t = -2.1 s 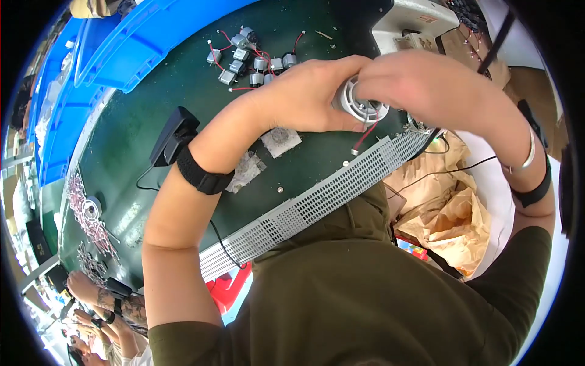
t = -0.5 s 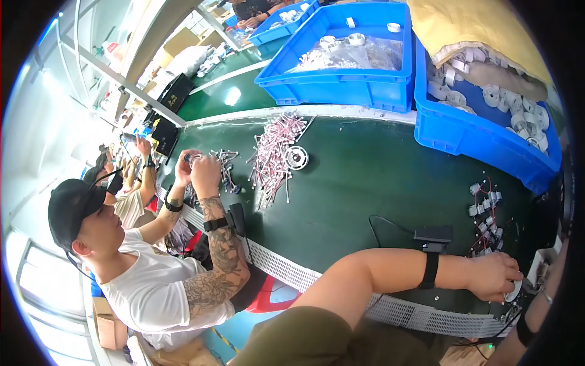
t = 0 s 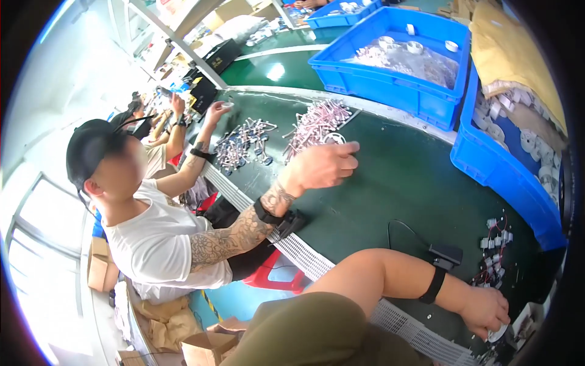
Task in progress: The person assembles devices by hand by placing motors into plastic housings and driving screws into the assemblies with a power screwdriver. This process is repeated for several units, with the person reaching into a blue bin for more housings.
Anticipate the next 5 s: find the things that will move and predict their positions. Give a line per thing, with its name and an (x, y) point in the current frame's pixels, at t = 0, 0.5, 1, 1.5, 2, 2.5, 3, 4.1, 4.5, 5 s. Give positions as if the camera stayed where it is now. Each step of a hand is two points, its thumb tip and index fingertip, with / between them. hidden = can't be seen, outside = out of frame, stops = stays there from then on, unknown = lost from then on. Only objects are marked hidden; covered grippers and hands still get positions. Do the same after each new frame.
white round plastic housing: (497, 331) (492, 325) (476, 314) (476, 314) (487, 318) (490, 323) (489, 323) (486, 326) (495, 323) (447, 256)
left hand: (479, 341)/(488, 327) (467, 333)/(478, 324) (468, 324)/(488, 321) (468, 328)/(488, 320) (473, 326)/(490, 322) (475, 331)/(490, 324) (476, 331)/(490, 324) (471, 333)/(487, 326) (478, 332)/(491, 323) (479, 208)/(492, 188)

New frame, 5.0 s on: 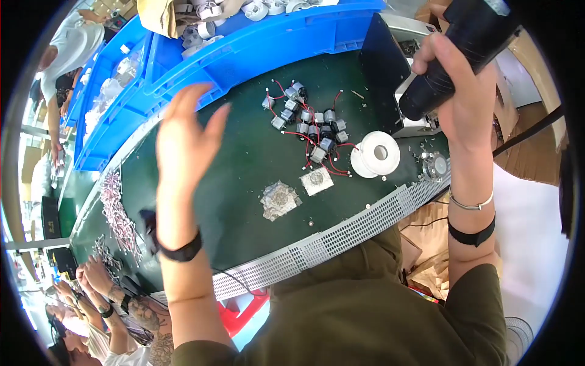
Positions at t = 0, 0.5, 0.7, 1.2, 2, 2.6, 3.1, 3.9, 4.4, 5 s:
white round plastic housing: (239, 184) (146, 211) stops
black power screwdriver: (454, 55) outside outside outside outside outside outside outside (359, 7) (489, 100)
small motor with red and black wires: hidden (284, 79) (330, 128) (377, 139) (425, 123) (413, 135) (377, 151) (383, 148) (374, 155) (370, 153)
white round plastic housing: hidden hidden hidden hidden (317, 155) (379, 150) (372, 154) (377, 151) (374, 155) (369, 153)
left hand: (228, 115)/(217, 90) (287, 74)/(278, 61) (334, 112)/(320, 78) (294, 11)/(287, 10) (319, 167)/(319, 136) (374, 180)/(374, 127) (374, 174)/(377, 130) (379, 175)/(374, 130) (368, 194)/(375, 167) (363, 177)/(371, 152)
right hand: (435, 39)/(429, 18) (345, 113)/(350, 68) (329, 147)/(322, 108) (366, 161)/(368, 129) (419, 138)/(421, 109) (412, 147)/(414, 120) (385, 158)/(379, 141) (384, 155)/(387, 140) outside (485, 70)/(492, 41)

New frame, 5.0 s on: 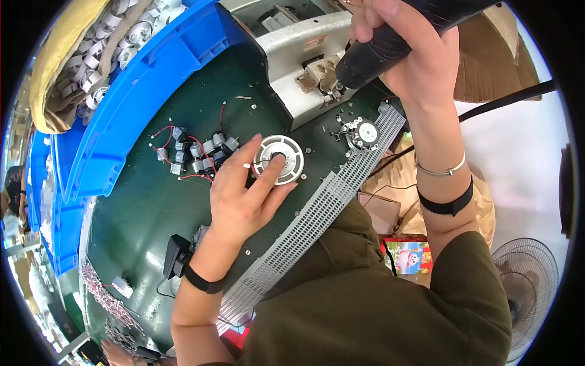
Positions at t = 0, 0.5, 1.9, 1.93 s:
black power screwdriver: (402, 37) (405, 42) (419, 77) (419, 76)
white round plastic housing: (279, 159) (279, 162) (291, 157) (291, 157)
right hand: outside (362, 11)/outside (337, 94)/(324, 94) (338, 93)/(323, 92)

